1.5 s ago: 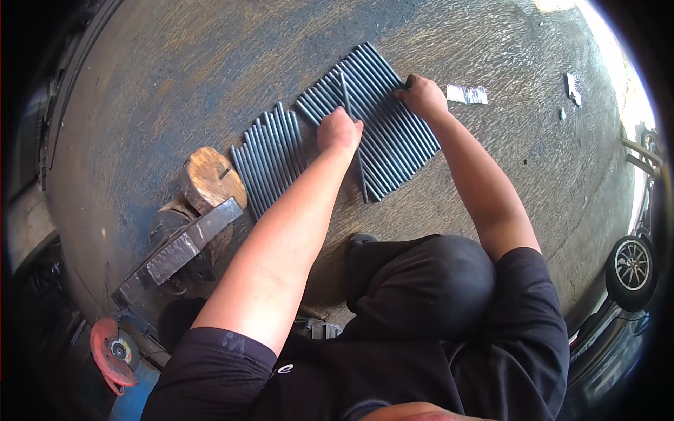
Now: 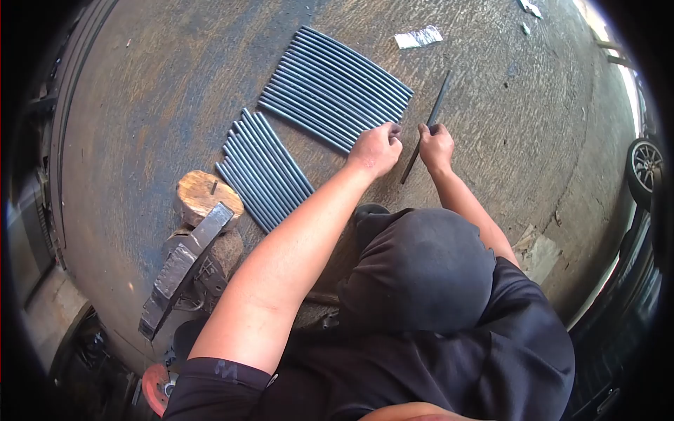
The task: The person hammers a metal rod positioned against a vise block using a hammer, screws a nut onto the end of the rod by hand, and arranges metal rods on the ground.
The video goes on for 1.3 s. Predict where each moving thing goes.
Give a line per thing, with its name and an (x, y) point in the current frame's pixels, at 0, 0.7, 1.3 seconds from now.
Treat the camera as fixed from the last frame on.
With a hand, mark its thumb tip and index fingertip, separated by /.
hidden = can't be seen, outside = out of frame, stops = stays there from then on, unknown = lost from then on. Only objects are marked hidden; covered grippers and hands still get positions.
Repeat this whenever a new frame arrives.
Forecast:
dark metal rod: (428, 126) (433, 147) (433, 147)
left hand: (396, 137)/(396, 130) (361, 142)/(364, 135) (333, 154)/(334, 146)
right hand: (420, 125)/(429, 133) (389, 85)/(396, 82) (398, 82)/(397, 78)

